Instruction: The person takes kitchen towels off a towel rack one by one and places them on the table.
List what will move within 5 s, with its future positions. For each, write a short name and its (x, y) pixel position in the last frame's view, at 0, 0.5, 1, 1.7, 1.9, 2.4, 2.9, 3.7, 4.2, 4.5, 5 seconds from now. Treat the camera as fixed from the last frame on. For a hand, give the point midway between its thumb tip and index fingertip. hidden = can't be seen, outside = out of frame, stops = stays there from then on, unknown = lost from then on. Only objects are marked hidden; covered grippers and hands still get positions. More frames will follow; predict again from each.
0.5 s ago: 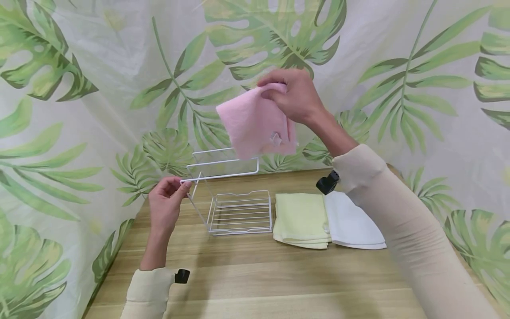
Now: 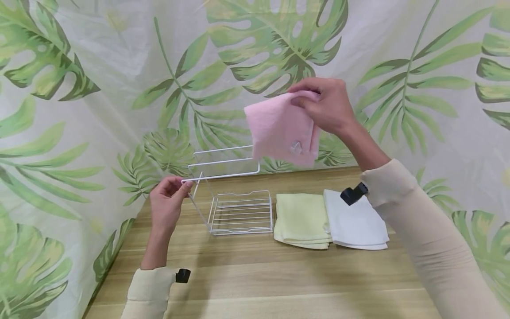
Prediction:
pink towel: (283, 128) (309, 138) (336, 160) (368, 182) (380, 192) (410, 215) (437, 234) (413, 223) (404, 217) (402, 216) (400, 218)
right hand: (281, 96) (306, 108) (331, 132) (364, 156) (375, 165) (407, 187) (427, 203) (406, 193) (394, 184) (391, 184) (385, 188)

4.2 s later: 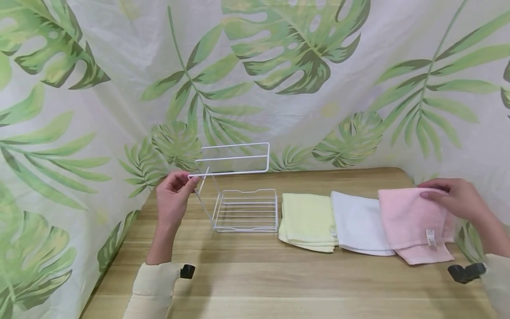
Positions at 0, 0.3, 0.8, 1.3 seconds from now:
right hand: (406, 189) (403, 189) (396, 192) (393, 198)

